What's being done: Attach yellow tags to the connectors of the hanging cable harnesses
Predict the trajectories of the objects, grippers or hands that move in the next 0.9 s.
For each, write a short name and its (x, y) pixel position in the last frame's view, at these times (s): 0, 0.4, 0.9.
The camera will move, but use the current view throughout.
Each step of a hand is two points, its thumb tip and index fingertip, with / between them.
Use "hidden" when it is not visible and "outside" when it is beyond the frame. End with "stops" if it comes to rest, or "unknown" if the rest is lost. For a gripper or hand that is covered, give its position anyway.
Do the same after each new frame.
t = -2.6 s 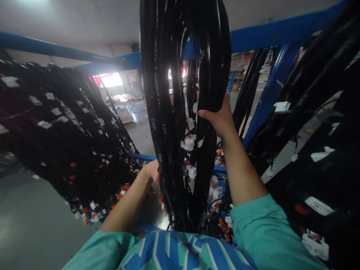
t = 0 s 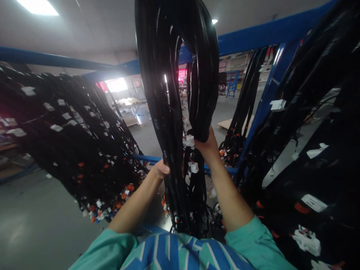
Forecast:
left hand: (168, 172)/(181, 161) (170, 174)/(185, 165) (166, 182)/(187, 168)

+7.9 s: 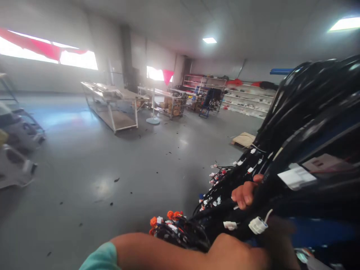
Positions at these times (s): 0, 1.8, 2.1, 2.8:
bundle of black cable harnesses: (292, 165) outside outside outside
left hand: outside/(259, 269) (247, 197)/(252, 203) (263, 168)/(273, 177) (341, 151)/(355, 157)

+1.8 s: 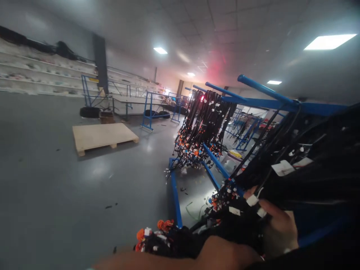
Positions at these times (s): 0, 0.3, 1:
bundle of black cable harnesses: (298, 187) (258, 155) (199, 106)
left hand: outside (211, 212)/(214, 202) (176, 125)/(180, 125)

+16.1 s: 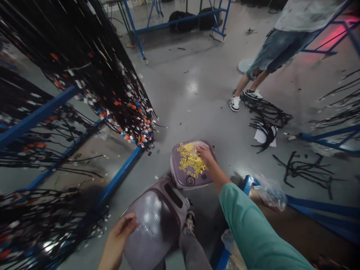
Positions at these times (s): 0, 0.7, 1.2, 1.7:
clear plastic bag of yellow tags: (192, 149) (227, 173) (248, 197) (237, 198)
left hand: (137, 219)/(135, 215) (177, 146)/(179, 144) (184, 144)/(184, 143) (188, 154)/(188, 153)
right hand: (196, 147)/(197, 148) (234, 177)/(233, 178) (254, 208)/(253, 208) (243, 208)/(242, 208)

